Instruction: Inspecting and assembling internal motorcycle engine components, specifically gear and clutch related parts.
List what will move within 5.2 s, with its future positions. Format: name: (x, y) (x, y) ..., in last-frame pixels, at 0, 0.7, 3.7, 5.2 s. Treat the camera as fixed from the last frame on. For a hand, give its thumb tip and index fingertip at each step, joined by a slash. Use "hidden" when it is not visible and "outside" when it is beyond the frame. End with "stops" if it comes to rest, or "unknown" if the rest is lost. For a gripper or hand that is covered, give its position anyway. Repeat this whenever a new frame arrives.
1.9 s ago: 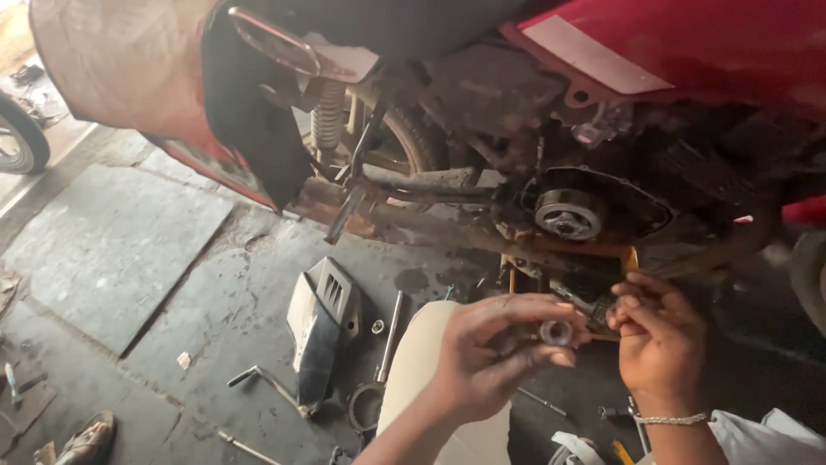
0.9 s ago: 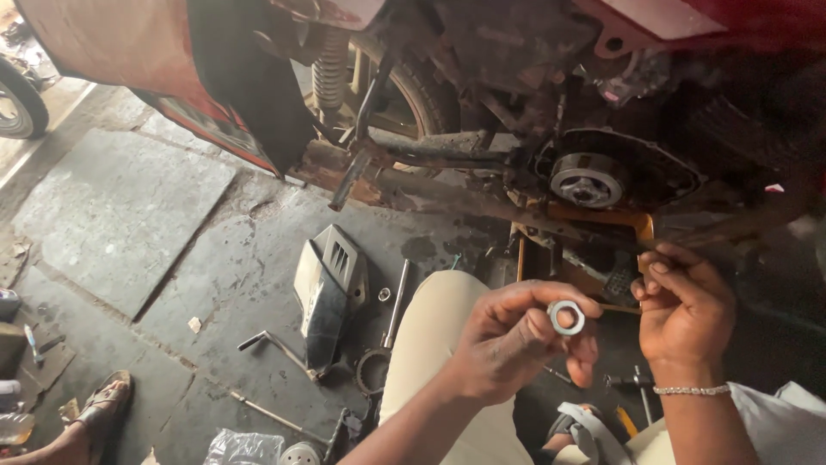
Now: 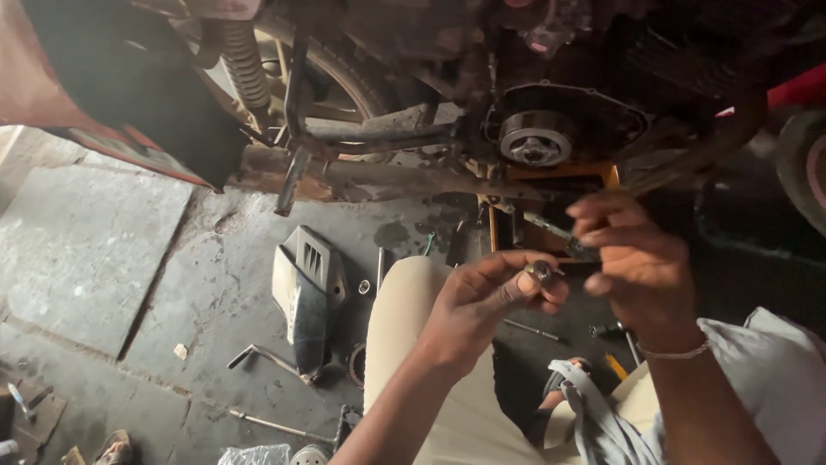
slotted metal lock nut: (539, 271) (541, 267) (610, 212) (568, 293)
left hand: (534, 281)/(551, 262) (522, 256)/(551, 271) (582, 405)/(570, 369) (561, 300)/(559, 288)
right hand: (599, 275)/(601, 236) (549, 293)/(545, 254) (623, 220)/(610, 201) (598, 291)/(573, 266)

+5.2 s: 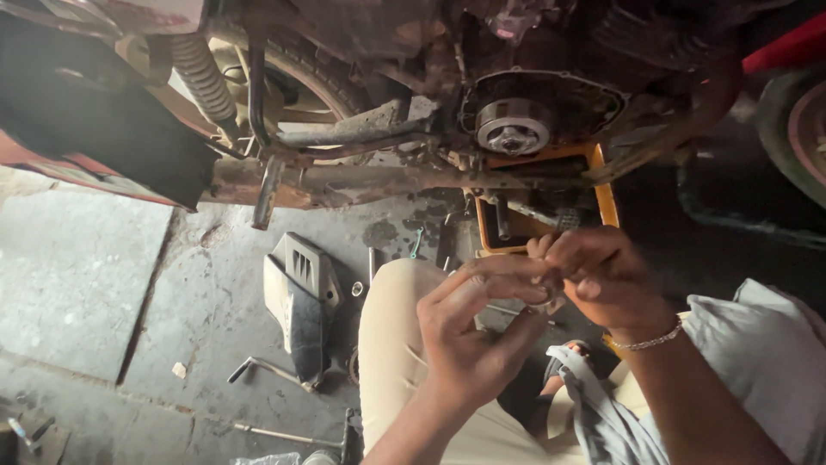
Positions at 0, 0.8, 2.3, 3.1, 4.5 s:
slotted metal lock nut: (551, 297) (505, 294) (524, 282) (554, 284) (547, 294)
left hand: (542, 307)/(538, 296) (514, 311)/(524, 272) (528, 300)/(511, 278) (541, 316)/(529, 276) (530, 308)/(520, 283)
right hand: (583, 291)/(556, 265) (574, 313)/(564, 280) (540, 286)/(527, 271) (558, 307)/(563, 288) (558, 304)/(578, 283)

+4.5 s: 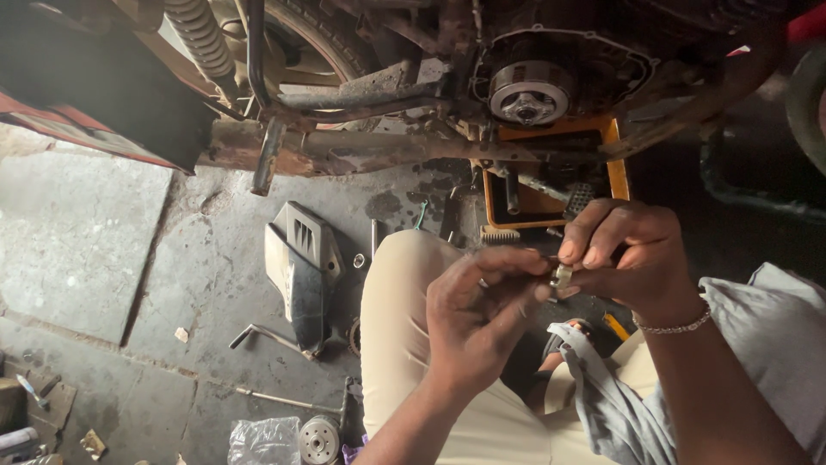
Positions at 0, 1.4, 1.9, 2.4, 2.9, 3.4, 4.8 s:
slotted metal lock nut: (561, 276) (556, 291) (566, 277) (561, 283) (560, 271) (561, 268) (528, 275)
left hand: (544, 291)/(534, 263) (543, 303)/(533, 277) (549, 294)/(534, 254) (547, 298)/(536, 264) (546, 291)/(532, 254) (546, 283)/(532, 256) (537, 294)/(516, 270)
right hand: (571, 286)/(595, 265) (569, 295)/(594, 276) (568, 283)/(583, 257) (568, 291)/(584, 266) (572, 290)/(584, 250) (568, 289)/(591, 251) (548, 291)/(555, 260)

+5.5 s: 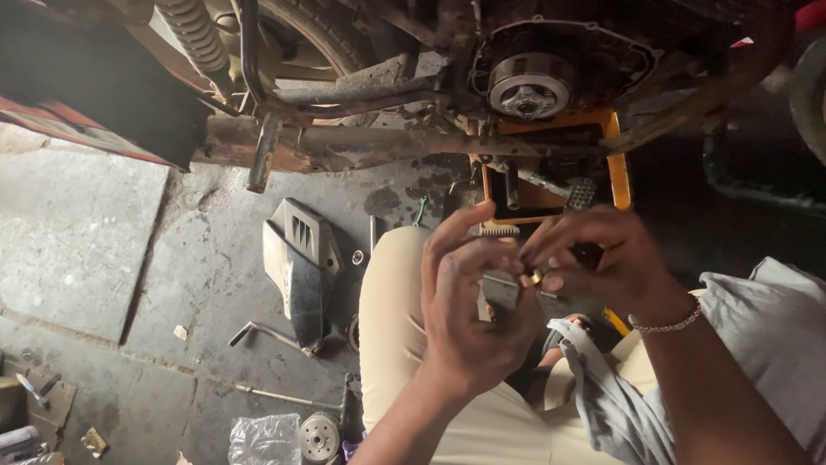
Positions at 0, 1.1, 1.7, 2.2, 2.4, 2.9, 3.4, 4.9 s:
slotted metal lock nut: (534, 278) (533, 261) (529, 278) (552, 295) (554, 299) (558, 331) (561, 346) (571, 347)
left hand: (526, 285)/(507, 241) (529, 345)/(483, 239) (512, 295)/(475, 218) (533, 310)/(512, 245) (532, 310)/(519, 247) (521, 325)/(517, 244) (524, 365)/(526, 278) (533, 356)/(524, 287)
right hand: (541, 292)/(535, 262) (540, 275)/(529, 253) (592, 217)/(559, 204) (585, 209)/(555, 200) (581, 209)/(553, 202) (585, 209)/(557, 203) (586, 207)/(558, 204) (579, 206)/(554, 204)

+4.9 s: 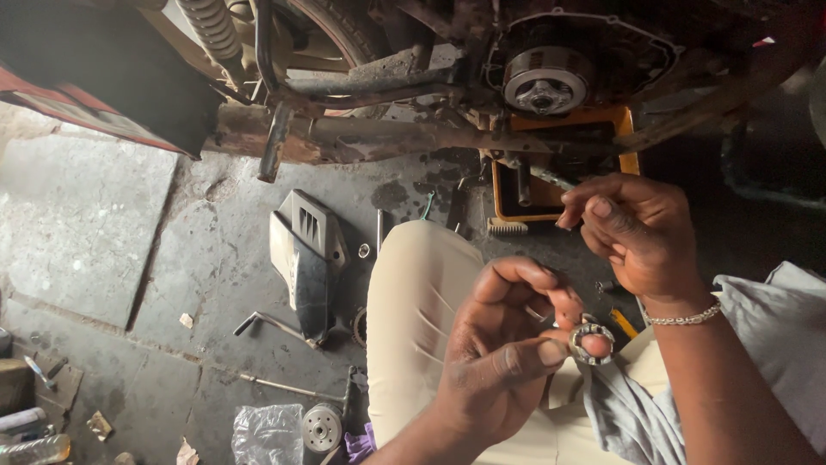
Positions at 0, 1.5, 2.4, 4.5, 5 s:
slotted metal lock nut: (592, 344) (541, 293) (532, 284) hidden hidden
left hand: (553, 352)/(545, 282) (553, 321)/(519, 261) (545, 305)/(532, 273) (380, 87)/(363, 46) unknown
right hand: (599, 202)/(572, 199) (581, 184)/(580, 150) (574, 198)/(578, 168) unknown

